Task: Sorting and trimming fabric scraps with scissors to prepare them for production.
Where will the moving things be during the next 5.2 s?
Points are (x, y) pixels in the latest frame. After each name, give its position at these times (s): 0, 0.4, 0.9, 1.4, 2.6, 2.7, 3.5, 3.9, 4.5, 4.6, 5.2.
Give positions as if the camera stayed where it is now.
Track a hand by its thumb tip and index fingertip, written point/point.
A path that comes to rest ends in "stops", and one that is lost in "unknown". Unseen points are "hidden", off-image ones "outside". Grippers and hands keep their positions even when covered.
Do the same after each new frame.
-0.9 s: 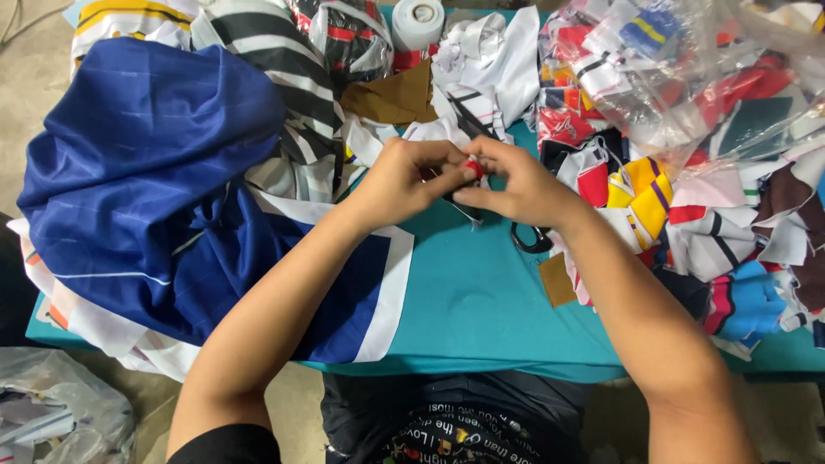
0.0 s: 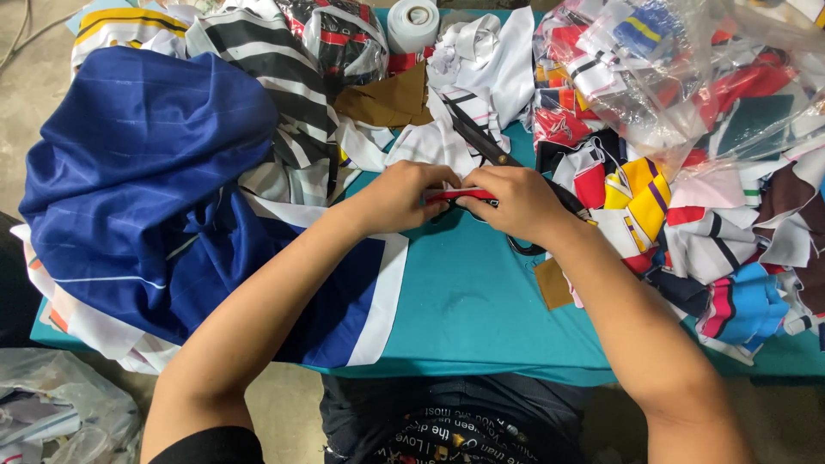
red and black patterned fabric strip: (459, 197) (463, 198) (477, 193) (483, 198) (471, 204) (471, 205) (464, 208) (463, 206) (463, 206) (461, 202) (456, 197)
left hand: (447, 206)/(456, 189) (452, 199)/(455, 196) (443, 194)/(445, 194) (466, 220)/(479, 211) (460, 206)/(456, 207) (461, 202)/(455, 204) (456, 209)/(459, 204) (457, 208)/(462, 200) (457, 201)/(467, 205) (457, 195)/(465, 202) (446, 170)/(458, 191)
right hand: (462, 197)/(464, 189) (474, 203)/(473, 193) (491, 194)/(497, 185) (502, 163)/(515, 153) (474, 205)/(467, 195) (476, 203)/(468, 187) (473, 195)/(473, 183) (473, 190)/(479, 181) (468, 190)/(470, 172) (465, 199)/(465, 174) (471, 197)/(463, 185)

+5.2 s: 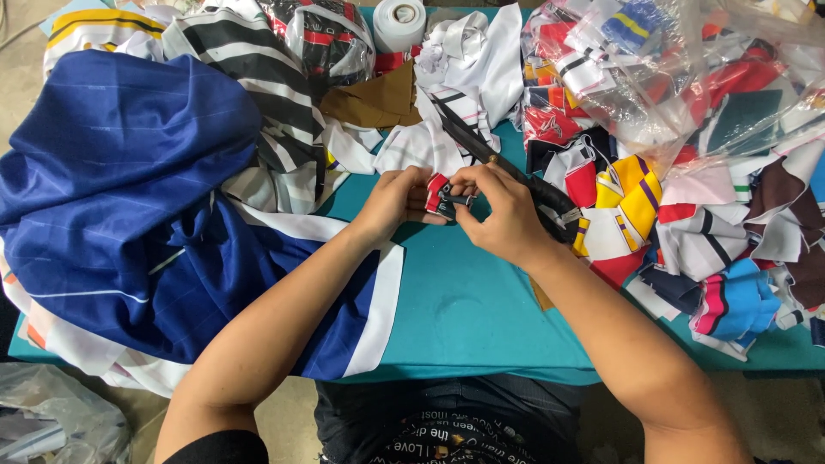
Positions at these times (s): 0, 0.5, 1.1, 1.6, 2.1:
red and black patterned fabric strip: (445, 197) (452, 192) (480, 175) (481, 174) (759, 155)
left hand: (435, 170)/(447, 191) (448, 196)/(450, 185) (458, 161)/(465, 153) (481, 161)/(471, 180) (497, 192)/(469, 206)
right hand: (460, 197)/(451, 186) (459, 194)/(457, 182) (476, 174)/(479, 153) (480, 163)/(485, 163) (795, 171)/(806, 195)

